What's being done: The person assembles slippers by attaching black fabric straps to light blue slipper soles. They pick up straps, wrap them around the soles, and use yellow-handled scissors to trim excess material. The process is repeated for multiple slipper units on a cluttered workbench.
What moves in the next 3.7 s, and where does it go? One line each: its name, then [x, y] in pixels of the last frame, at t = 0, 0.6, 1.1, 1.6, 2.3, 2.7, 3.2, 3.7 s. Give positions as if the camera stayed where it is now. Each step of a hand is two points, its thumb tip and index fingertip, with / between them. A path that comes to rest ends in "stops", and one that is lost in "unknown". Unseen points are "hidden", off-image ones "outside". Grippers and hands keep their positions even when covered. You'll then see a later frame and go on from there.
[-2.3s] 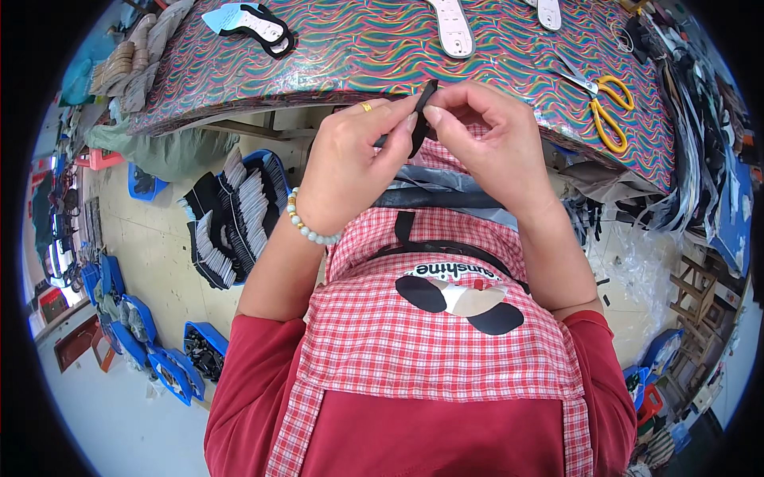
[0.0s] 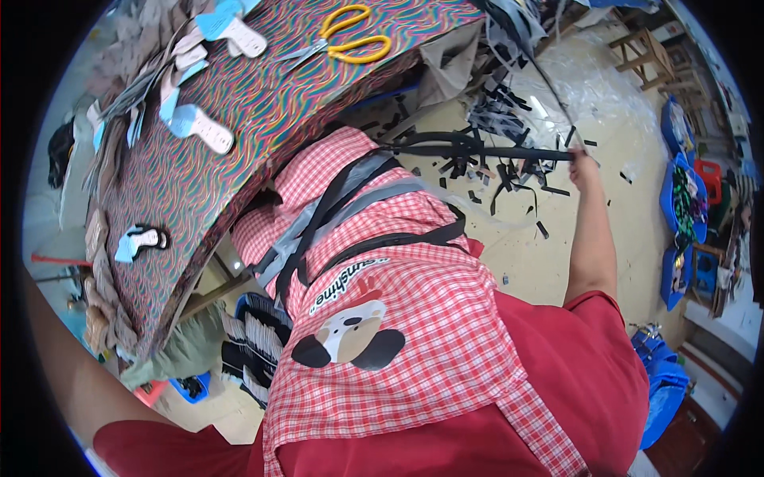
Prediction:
blue and pink slipper sole: [201, 125] [201, 125] [201, 125] [174, 125] [189, 128] [186, 170] [195, 186] [194, 201]
long black fabric strap: [501, 151] [522, 158] [267, 251] [280, 183] [250, 130] [251, 147] [221, 183] [207, 175]
right hand: [581, 140]/[577, 145] [686, 191]/[689, 193] [302, 135]/[293, 170] [248, 93]/[238, 104] [248, 93]/[247, 98] [213, 122]/[213, 130] [219, 169]/[208, 166] [197, 166]/[197, 166]

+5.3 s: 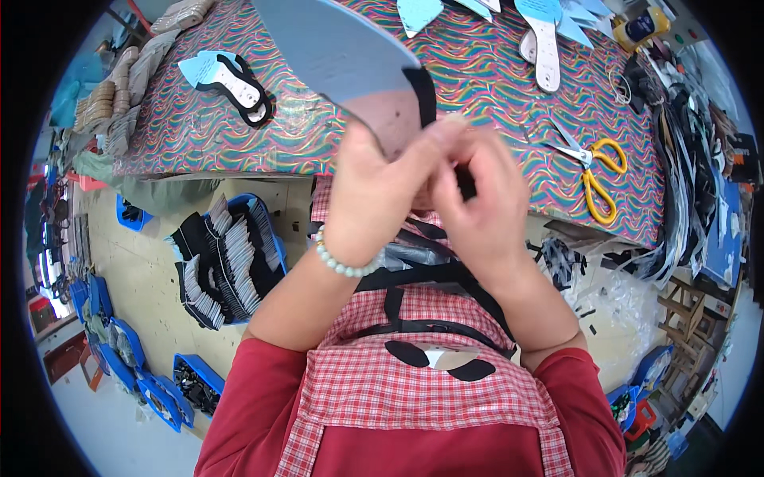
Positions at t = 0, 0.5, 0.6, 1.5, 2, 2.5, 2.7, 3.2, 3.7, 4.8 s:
yellow-handled scissors: [591, 165] [591, 165] [591, 165] [591, 165] [591, 165] [591, 165] [591, 165] [591, 165] [591, 165] [602, 186]
blue and pink slipper sole: [376, 95] [335, 89] [309, 104] [339, 142] [450, 185] [402, 192] [394, 174] [406, 171] [365, 169] [364, 149]
long black fabric strap: [444, 149] [406, 179] [412, 184] [428, 142] [495, 161] [440, 141] [420, 112] [478, 210] [427, 182] [423, 147]
left hand: [423, 97]/[426, 93] [399, 87]/[429, 121] [379, 89]/[412, 118] [348, 126]/[393, 134] [419, 195]/[423, 160] [426, 187]/[439, 161] [440, 161]/[436, 119] [445, 153]/[457, 158] [416, 186]/[440, 160] [363, 129]/[398, 123]
right hand: [425, 161]/[440, 157] [445, 150]/[428, 113] [455, 146]/[442, 103] [440, 193]/[441, 162] [524, 202]/[506, 161] [476, 191]/[481, 166] [431, 178]/[443, 161] [446, 203]/[455, 195] [432, 211]/[426, 192] [574, 228]/[598, 193]

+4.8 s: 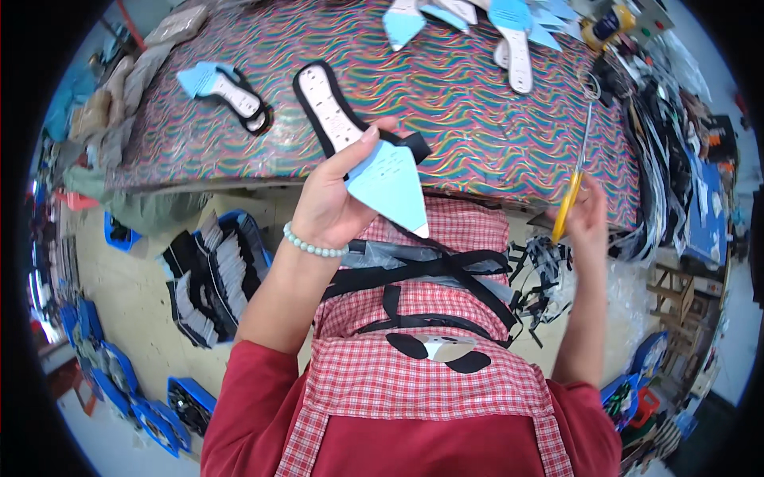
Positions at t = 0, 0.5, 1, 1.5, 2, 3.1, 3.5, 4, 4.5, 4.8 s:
yellow-handled scissors: [577, 176] [449, 227] [562, 152] stops
blue and pink slipper sole: [361, 153] [368, 159] [422, 142] [369, 260] [249, 67] stops
blue and pink slipper sole with dark smudges: [403, 21] [403, 21] [403, 21] [403, 21] [403, 21] [396, 167] [402, 155] [408, 164] [392, 133] [391, 122]
long black fabric strap: [414, 147] [420, 157] [426, 155] [431, 153] [425, 165] [431, 191] [440, 180] [436, 194] [415, 157] [428, 151]
left hand: [363, 132]/[392, 127] [377, 135]/[410, 127] [458, 158]/[470, 139] [269, 253]/[323, 229] [333, 43]/[366, 31] [387, 146]/[401, 141] [406, 157]/[409, 141] [426, 165]/[429, 133] [383, 103]/[411, 89] [426, 131]/[427, 114]
right hand: [555, 217]/[573, 183] [426, 257]/[442, 184] [492, 169]/[491, 167] [413, 202]/[406, 193] [443, 138]/[454, 133] [438, 167]/[432, 150] [443, 153]/[441, 145] [442, 171]/[434, 157] [427, 196]/[422, 195] [430, 185]/[442, 174]

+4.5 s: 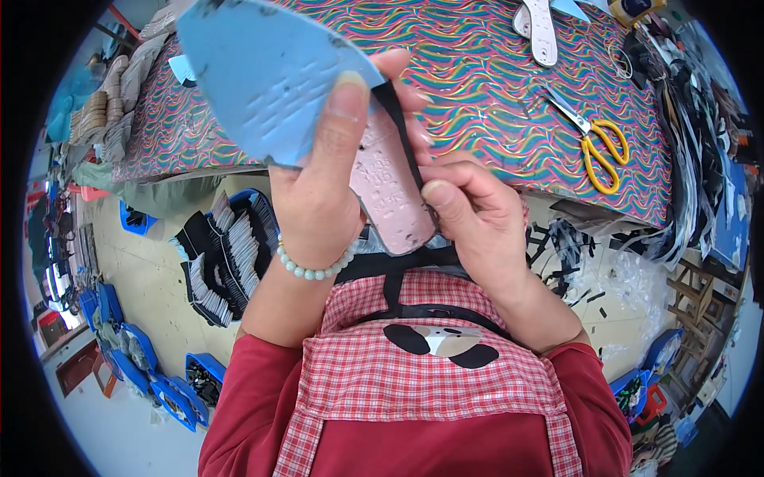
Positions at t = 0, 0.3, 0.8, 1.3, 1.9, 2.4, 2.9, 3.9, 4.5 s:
blue and pink slipper sole with dark smudges: [340, 125] [364, 103] [336, 71] [273, 143] [415, 180] [391, 135] [404, 153] [142, 178] [373, 129]
long black fabric strap: [406, 143] [429, 132] [413, 166] [400, 152] [429, 164] [413, 107] [471, 191] [283, 199] [437, 132]
left hand: [351, 79]/[399, 58] [421, 110]/[427, 88] [384, 86]/[420, 111] [256, 92]/[304, 81] [410, 206]/[413, 168] [408, 118]/[422, 100] [410, 142]/[443, 126] [141, 149]/[152, 135] [360, 94]/[388, 93]
right hand: [426, 187]/[422, 186] [431, 173]/[447, 160] [434, 156]/[422, 112] [411, 203]/[425, 150] [459, 175]/[444, 118] [422, 160]/[431, 141] [436, 186]/[443, 173] [611, 174]/[614, 141] [572, 178]/[593, 132]

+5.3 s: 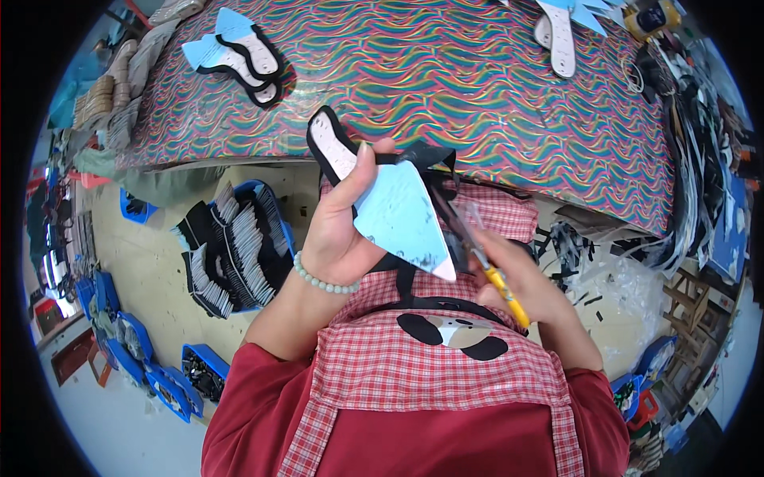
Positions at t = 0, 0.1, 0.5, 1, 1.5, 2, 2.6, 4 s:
yellow-handled scissors: [480, 253] [483, 259] [570, 184] [604, 156] stops
blue and pink slipper sole with dark smudges: [376, 193] [393, 200] [401, 144] [397, 214] [236, 56] [227, 40] stops
blue and pink slipper sole: [560, 31] [560, 31] [560, 31] [560, 31] [560, 31] [566, 31] [427, 22] [427, 22]
long black fabric strap: [432, 157] [442, 172] [428, 178] [411, 186] [411, 186] hidden hidden hidden
black fabric strap: hidden hidden [363, 264] [363, 264] [363, 264] [372, 253] [448, 202] [473, 127]
left hand: [362, 151]/[392, 144] [384, 152]/[415, 149] [426, 123]/[445, 134] [301, 90]/[423, 44] [224, 65]/[234, 41] [568, 73]/[570, 29] [446, 177]/[475, 165] [472, 149]/[457, 176]
right hand: [467, 297]/[463, 220] [458, 296]/[460, 219] [561, 196]/[586, 156] [452, 223]/[453, 226] [417, 211]/[403, 196] [381, 274]/[353, 247] [483, 149]/[468, 129] [494, 89]/[461, 74]

